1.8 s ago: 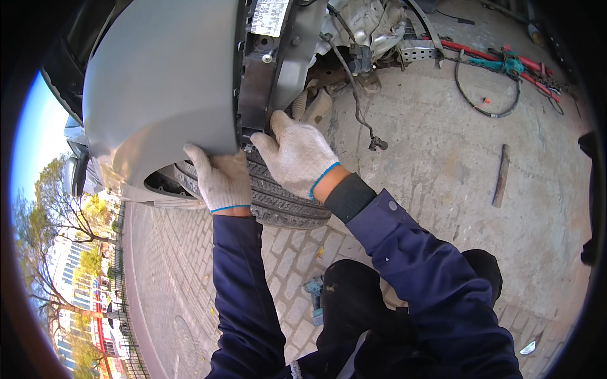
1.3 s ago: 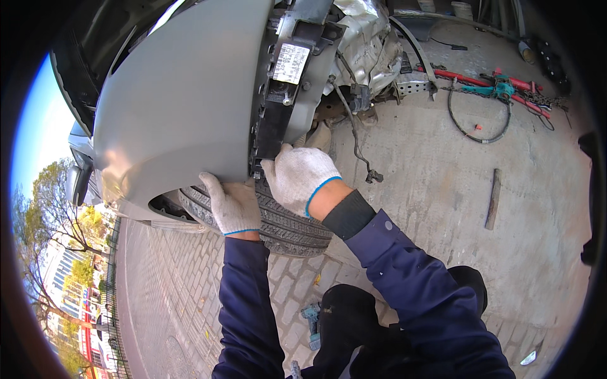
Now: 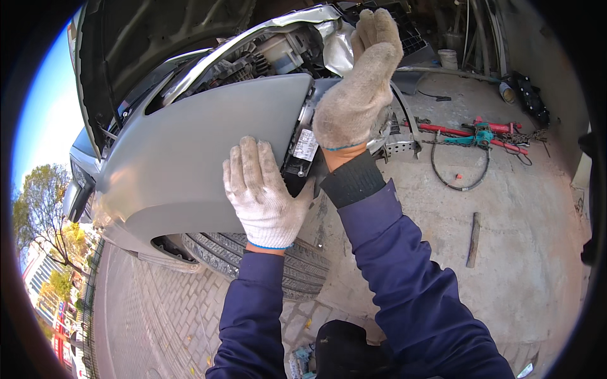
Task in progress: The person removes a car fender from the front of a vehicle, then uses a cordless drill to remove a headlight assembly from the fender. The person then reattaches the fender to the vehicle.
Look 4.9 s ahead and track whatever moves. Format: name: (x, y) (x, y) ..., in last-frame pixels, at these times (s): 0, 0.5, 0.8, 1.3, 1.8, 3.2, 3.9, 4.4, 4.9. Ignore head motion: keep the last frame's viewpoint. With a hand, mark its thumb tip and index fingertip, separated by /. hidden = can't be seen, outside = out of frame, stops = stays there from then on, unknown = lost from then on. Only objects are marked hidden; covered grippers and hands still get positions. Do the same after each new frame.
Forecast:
grey car fender with black bracket: (204, 152) (209, 149) (212, 144) (212, 144) (207, 148) (216, 144) (208, 157) stops
left hand: (306, 178)/(266, 143) (286, 204)/(249, 171) (278, 207)/(246, 178) (278, 209)/(247, 176) (288, 210)/(251, 179) (283, 203)/(233, 167) (258, 225)/(266, 207) (241, 221)/(254, 197) (231, 220)/(244, 196)
right hand: (394, 68)/(383, 31) (297, 210)/(302, 201) (286, 211)/(301, 215) (288, 206)/(300, 209) (292, 181)/(319, 152) (296, 180)/(318, 153) (298, 182)/(318, 158) (298, 183)/(318, 162) (295, 182)/(324, 155)

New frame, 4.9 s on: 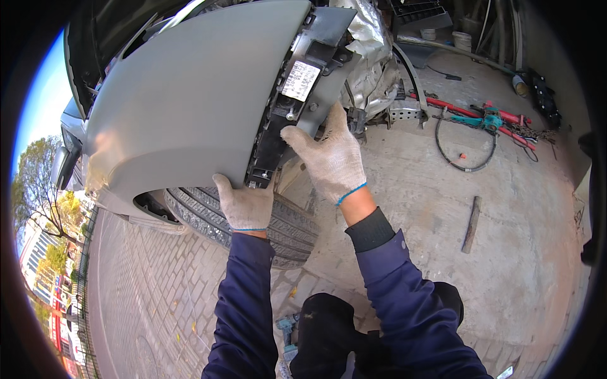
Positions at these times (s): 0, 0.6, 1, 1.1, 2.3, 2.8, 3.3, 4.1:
grey car fender with black bracket: (190, 99) (189, 102) (185, 106) (185, 107) (178, 109) stops
right hand: (285, 131)/(321, 106) (287, 135)/(316, 103) (289, 132)/(316, 105) (291, 132)/(317, 106) (290, 134)/(308, 112) (288, 140)/(308, 121) stops

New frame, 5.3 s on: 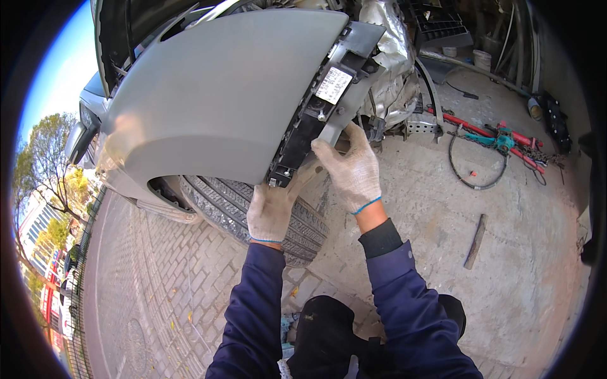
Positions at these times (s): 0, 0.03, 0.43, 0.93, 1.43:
grey car fender with black bracket: (216, 95) (216, 95) (217, 94) (218, 94) (231, 85)
left hand: (254, 185)/(270, 157) (256, 186)/(272, 158) (280, 174)/(284, 161) (276, 174)/(281, 162) (260, 174)/(274, 158)
right hand: (315, 144)/(335, 125) (315, 144)/(334, 125) (315, 142)/(331, 124) (316, 141)/(331, 126) (308, 138)/(323, 128)

